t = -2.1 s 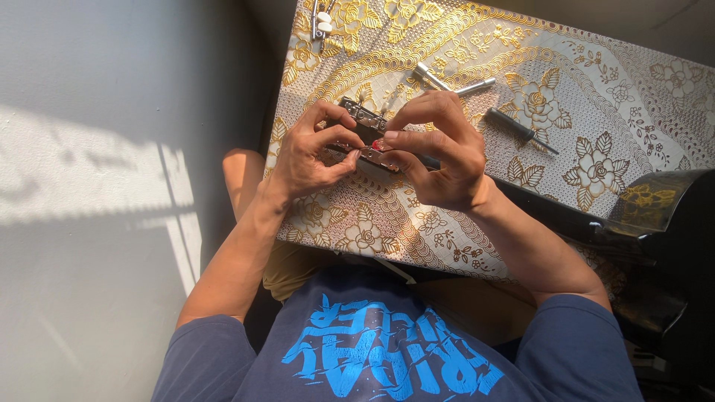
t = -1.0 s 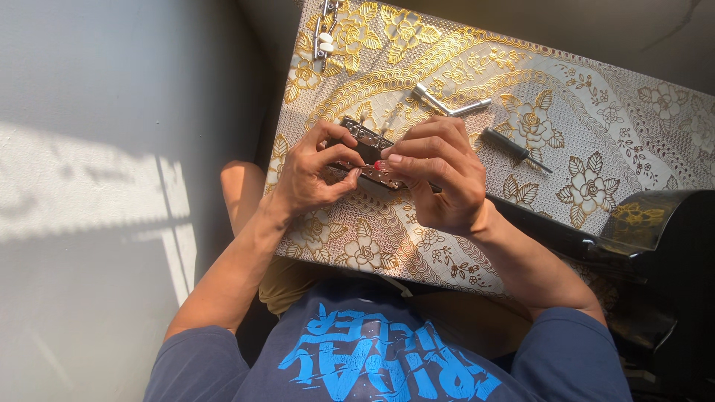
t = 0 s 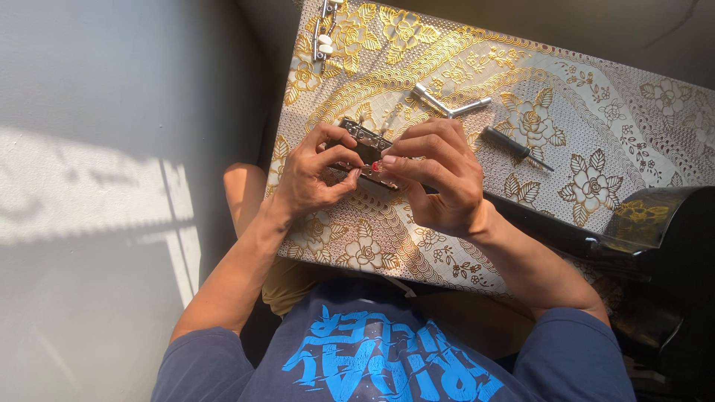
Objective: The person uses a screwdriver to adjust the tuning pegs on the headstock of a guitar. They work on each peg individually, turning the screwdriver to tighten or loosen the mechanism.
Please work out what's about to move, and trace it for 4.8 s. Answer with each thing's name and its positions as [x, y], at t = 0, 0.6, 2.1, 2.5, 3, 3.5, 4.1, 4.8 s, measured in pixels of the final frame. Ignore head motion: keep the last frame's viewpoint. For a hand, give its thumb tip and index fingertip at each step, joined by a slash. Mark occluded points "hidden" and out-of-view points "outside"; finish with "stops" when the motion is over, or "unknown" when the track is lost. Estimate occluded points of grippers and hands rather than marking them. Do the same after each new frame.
left hand: [357, 171]/[360, 167] [359, 170]/[362, 166] [359, 171]/[360, 167] [358, 172]/[361, 166] [358, 171]/[361, 168] [359, 169]/[355, 170] [302, 30]/[303, 30] [308, 32]/[315, 26]
right hand: [381, 172]/[380, 162] [390, 168]/[385, 159] [385, 171]/[379, 169] [388, 166]/[375, 162] [406, 175]/[399, 182] [400, 181]/[395, 181] [394, 192]/[393, 179] [393, 188]/[390, 175]

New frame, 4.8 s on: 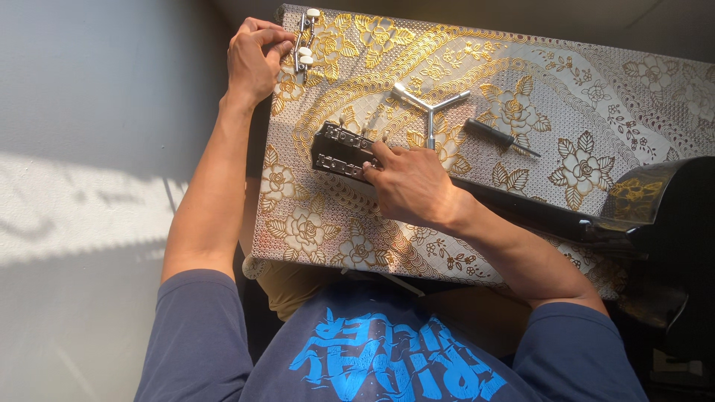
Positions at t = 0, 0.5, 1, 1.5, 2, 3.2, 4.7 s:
small screwdriver with clear and red handle: hidden hidden hidden [388, 163] [384, 163] [371, 163] [384, 163]
left hand: [288, 44]/[293, 38] [343, 135]/[344, 126] [359, 169]/[365, 161] [365, 176]/[367, 166] unknown
right hand: [378, 183]/[375, 171] [383, 177]/[376, 174] [392, 154]/[378, 149] [390, 164]/[395, 151] [385, 160]/[389, 149] [376, 164]/[378, 150] [383, 162]/[390, 151]

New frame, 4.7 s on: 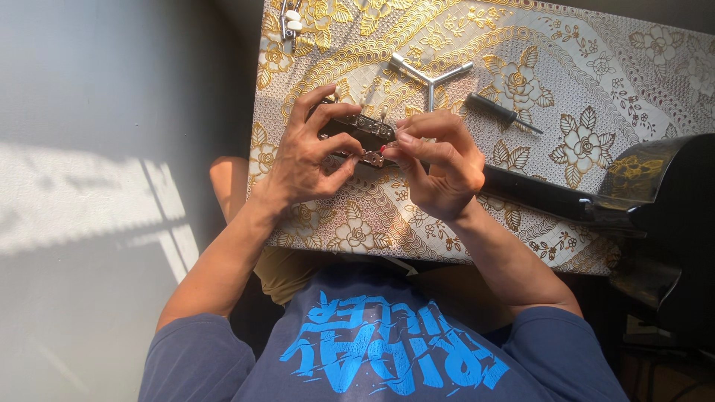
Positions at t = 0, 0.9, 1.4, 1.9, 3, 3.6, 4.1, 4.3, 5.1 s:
right hand: [389, 148]/[398, 136] [395, 146]/[387, 134] [391, 153]/[402, 139] [391, 151]/[390, 145] [395, 148]/[395, 136] [394, 158]/[395, 142] [391, 156]/[399, 141] [392, 152]/[395, 143] [390, 167]/[401, 150]

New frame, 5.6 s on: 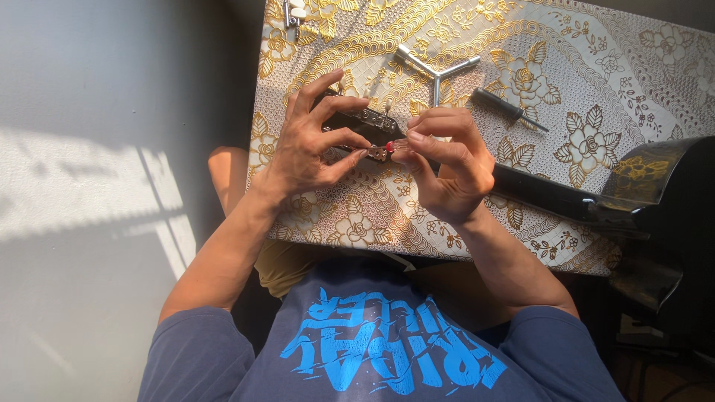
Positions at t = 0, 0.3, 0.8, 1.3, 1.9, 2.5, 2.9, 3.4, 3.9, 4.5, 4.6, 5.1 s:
right hand: [394, 158]/[411, 144] [412, 143]/[415, 141] [413, 144]/[417, 142] [405, 146]/[411, 140] [403, 148]/[409, 144] [401, 156]/[413, 143] [409, 147]/[415, 143] [407, 145]/[415, 137] [409, 147]/[413, 143] [409, 149]/[413, 140] [400, 151]/[414, 145] [398, 154]/[415, 142]

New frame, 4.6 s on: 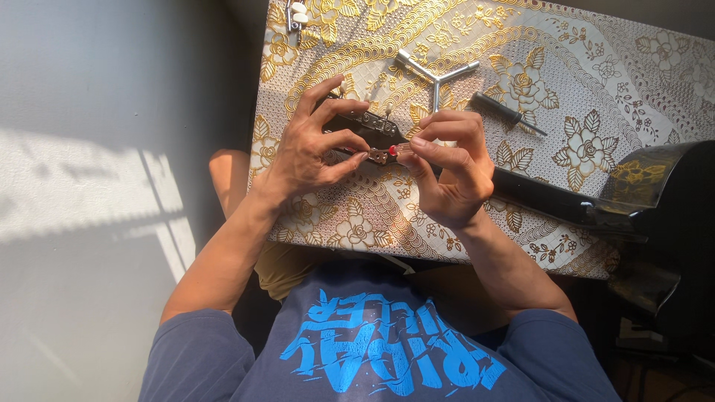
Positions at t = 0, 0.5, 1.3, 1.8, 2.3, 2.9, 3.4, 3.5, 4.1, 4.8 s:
right hand: [401, 153]/[415, 147] [399, 156]/[417, 144] [413, 146]/[423, 142] [404, 149]/[419, 141] [407, 144]/[418, 143] [410, 144]/[425, 138] stops

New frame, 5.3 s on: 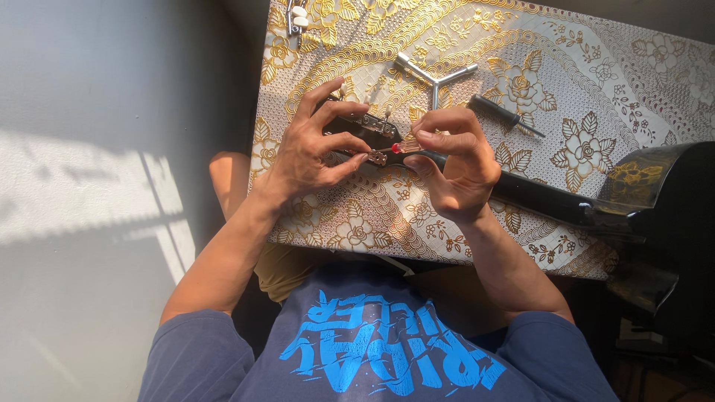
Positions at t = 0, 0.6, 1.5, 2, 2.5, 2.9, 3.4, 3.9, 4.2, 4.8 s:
small screwdriver with clear and red handle: [407, 145] [404, 146] [405, 148] [402, 146] [405, 147] [404, 148] [405, 147] [400, 153] [422, 148] [405, 156]
right hand: [409, 152]/[419, 137] [402, 154]/[417, 137] [407, 147]/[414, 138] [408, 151]/[414, 137] [411, 148]/[411, 139] [406, 148]/[413, 139] [406, 152]/[416, 137] [410, 153]/[404, 145] [437, 141]/[436, 137] [418, 153]/[416, 153]

